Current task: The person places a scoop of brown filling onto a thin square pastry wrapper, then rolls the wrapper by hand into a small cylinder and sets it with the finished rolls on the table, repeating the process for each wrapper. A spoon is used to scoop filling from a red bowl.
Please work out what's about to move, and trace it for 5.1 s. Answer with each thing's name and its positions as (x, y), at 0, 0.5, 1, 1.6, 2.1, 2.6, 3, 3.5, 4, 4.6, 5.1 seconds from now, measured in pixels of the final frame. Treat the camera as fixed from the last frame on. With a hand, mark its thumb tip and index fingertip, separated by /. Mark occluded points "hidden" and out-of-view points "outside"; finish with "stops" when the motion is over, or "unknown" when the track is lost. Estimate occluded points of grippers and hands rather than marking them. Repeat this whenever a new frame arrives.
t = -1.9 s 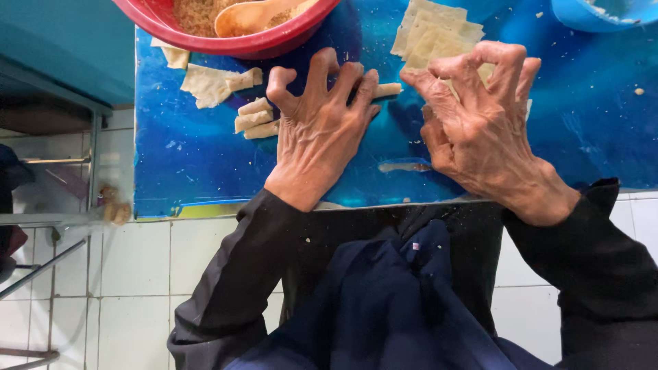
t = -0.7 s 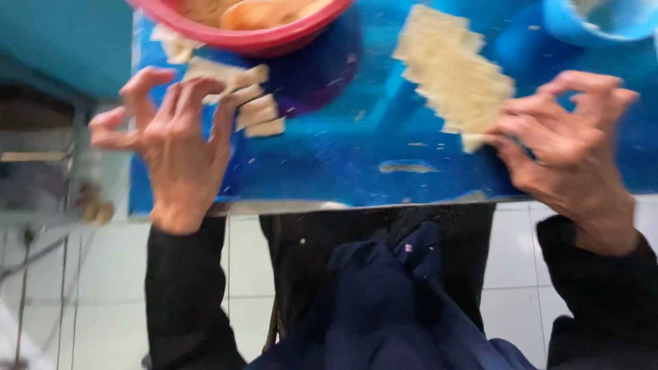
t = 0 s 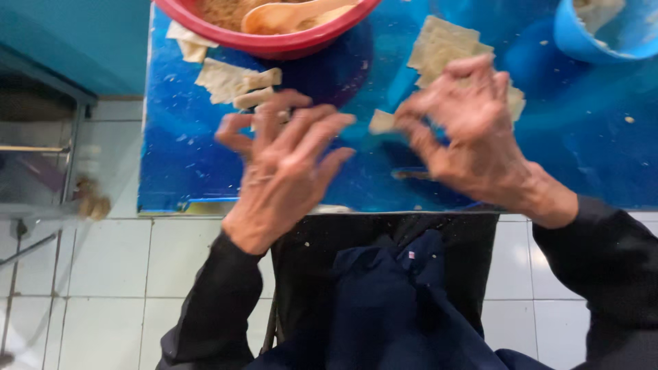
white plastic spoon: (288, 15) (288, 15) outside outside (420, 116) (417, 120) (411, 121) (410, 122) (367, 79) (311, 24) (311, 24)
thin pastry wrapper: (389, 122) (390, 138) (390, 138) (390, 138) (390, 144) (390, 143) (388, 143) (387, 143) (389, 141) stops
left hand: (347, 153)/(345, 122) (361, 170)/(351, 136) (352, 169)/(343, 134) (351, 181)/(349, 161) (354, 175)/(350, 152) (355, 174)/(351, 150) (355, 174)/(351, 150) (355, 186)/(346, 160) (358, 165)/(351, 156) (369, 166)/(363, 147) (374, 158)/(377, 145)
right hand: (401, 131)/(406, 115) outside outside outside (472, 109)/(467, 101) (479, 118)/(467, 109) (471, 121)/(462, 111) (459, 109)/(457, 103) (451, 15)/(465, 20) (428, 147)/(440, 122) (421, 151)/(414, 138)

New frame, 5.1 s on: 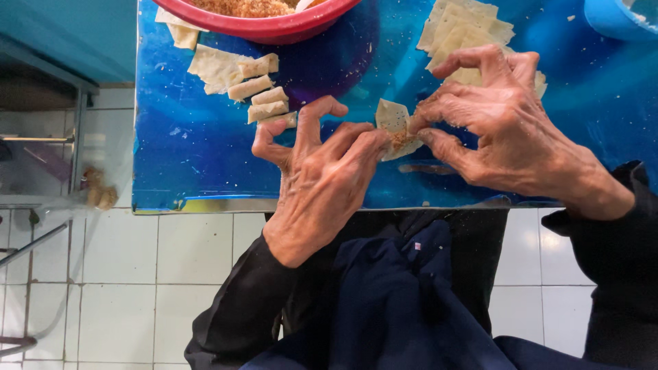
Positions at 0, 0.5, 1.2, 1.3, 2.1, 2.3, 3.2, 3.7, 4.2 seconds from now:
thin pastry wrapper: (397, 131) (394, 129) (390, 118) (392, 117) (391, 117) (395, 124) (389, 120) (398, 105) (394, 93)
left hand: (379, 153)/(382, 139) (384, 155)/(382, 144) (386, 138)/(384, 126) (379, 135)/(384, 122) (381, 137)/(386, 113) (382, 141)/(384, 121) (373, 126)/(374, 121) (381, 135)/(372, 104) (383, 121)/(374, 88)
right hand: (430, 144)/(423, 129) (418, 148)/(409, 133) (414, 133)/(400, 121) (412, 129)/(391, 121) (403, 138)/(397, 118) (409, 142)/(403, 129) (402, 131)/(397, 114) (421, 110)/(408, 99) (437, 92)/(413, 66)

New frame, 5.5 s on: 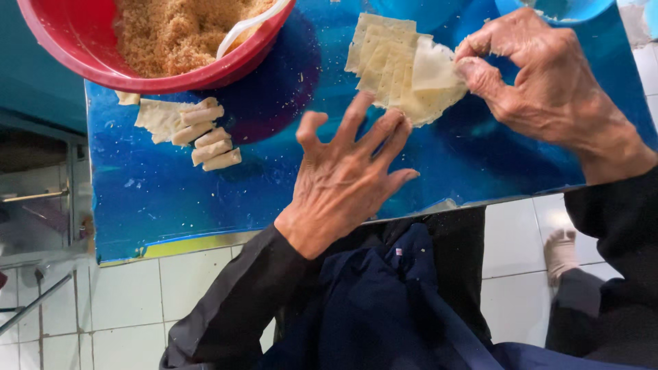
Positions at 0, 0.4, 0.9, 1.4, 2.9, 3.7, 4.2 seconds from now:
white plastic spoon: (247, 28) (247, 28) (247, 28) (255, 28) (366, 114) (357, 125) (196, 13)
thin pastry wrapper: (436, 67) (472, 25) (323, 142) (331, 144) stops
left hand: (414, 174)/(405, 124) (412, 175)/(401, 130) (320, 179)/(312, 148) (324, 192)/(311, 169) (324, 185)/(301, 155) (320, 182)/(297, 156) (313, 193)/(295, 172)
right hand: (463, 70)/(470, 61) (516, 15)/(510, 22) (356, 141)/(348, 131) (282, 22)/outside (398, 106)/(395, 92) (409, 124)/(397, 113) (279, 12)/outside

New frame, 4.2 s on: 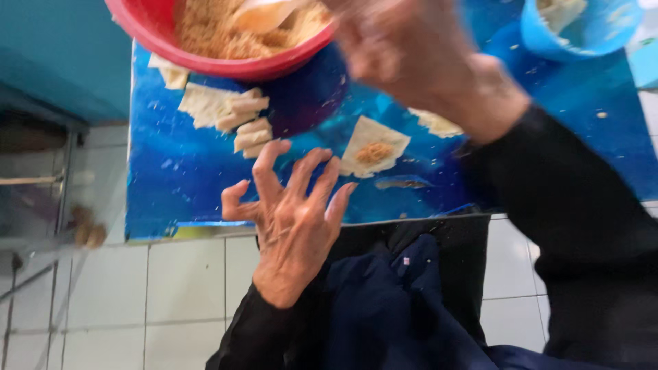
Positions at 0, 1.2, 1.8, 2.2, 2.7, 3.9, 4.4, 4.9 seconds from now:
white plastic spoon: (269, 10) (274, 33) stops
thin pastry wrapper: (372, 148) (373, 147) (369, 144) (367, 137) (371, 138) (364, 128) (355, 130) (352, 129)
left hand: (347, 191)/(333, 169) (358, 169)/(356, 161) (353, 162)/(351, 161) (361, 159)/(356, 152) (352, 148)/(357, 138) (357, 147)/(358, 131) (347, 142)/(351, 126) (345, 141)/(348, 116)
right hand: (348, 18)/outside (406, 158)/(396, 146) (390, 172)/(380, 149) (386, 162)/(376, 144) (385, 145)/(377, 130) (376, 141)/(369, 127) (369, 133)/(365, 123) (370, 136)/(363, 119)

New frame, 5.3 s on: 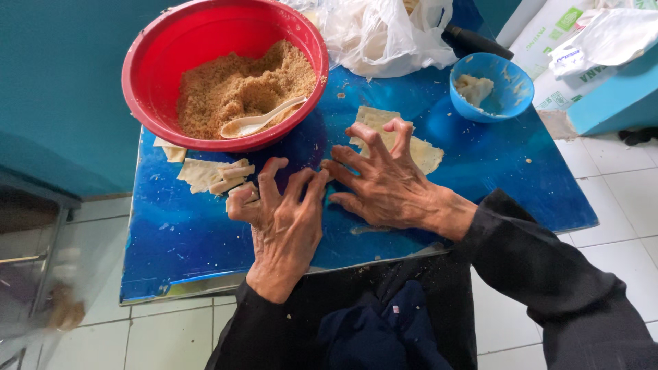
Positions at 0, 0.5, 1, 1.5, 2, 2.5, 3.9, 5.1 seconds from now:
white plastic spoon: (259, 119) (259, 119) (259, 119) (259, 119) (259, 119) (259, 119) (259, 119) (258, 97)
thin pastry wrapper: (325, 177) (330, 172) (328, 176) (240, 167) (243, 173) (235, 182) stops
thin pastry wrapper: hidden hidden hidden (411, 160) (408, 161) (409, 157) (345, 193) (345, 193)
left hand: (315, 192)/(320, 171) (324, 196)/(318, 169) (321, 183)/(315, 175) (227, 171)/(232, 170) (233, 181)/(228, 170) (388, 225)/(389, 183) (317, 219)/(313, 214) (320, 225)/(308, 206)
right hand: (334, 202)/(329, 167) (343, 176)/(335, 159) (339, 182)/(330, 166) (436, 179)/(434, 158) (427, 174)/(426, 158) (430, 147)/(432, 139) (332, 98)/(325, 87) (291, 64)/(294, 69)

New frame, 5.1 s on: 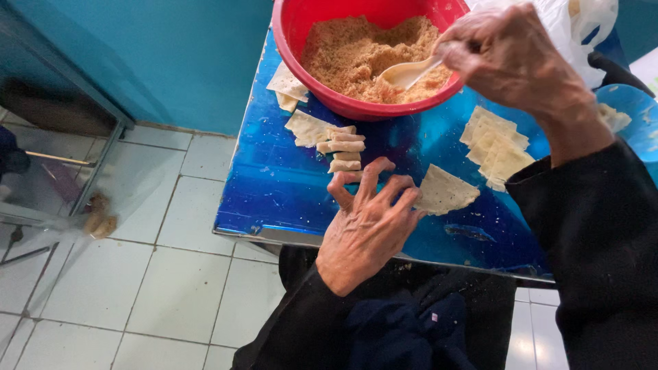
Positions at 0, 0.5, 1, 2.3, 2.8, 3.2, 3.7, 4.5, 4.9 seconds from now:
white plastic spoon: (413, 72) (490, 120) (483, 178) (417, 105) stops
left hand: (419, 219)/(414, 196) (421, 224)/(418, 201) (417, 219)/(416, 199) (415, 228)/(411, 213) (423, 218)/(421, 207) (435, 219)/(435, 206) (433, 209)/(433, 203) (433, 200)/(437, 186) (435, 205)/(435, 194)
right hand: (446, 47)/(442, 53) (524, 106)/(515, 109) (505, 182)/(498, 169) (478, 152)/(496, 152) (473, 216)/(482, 191) (470, 215)/(462, 201) (459, 226)/(449, 205) (450, 200)/(447, 187) (453, 208)/(445, 191)

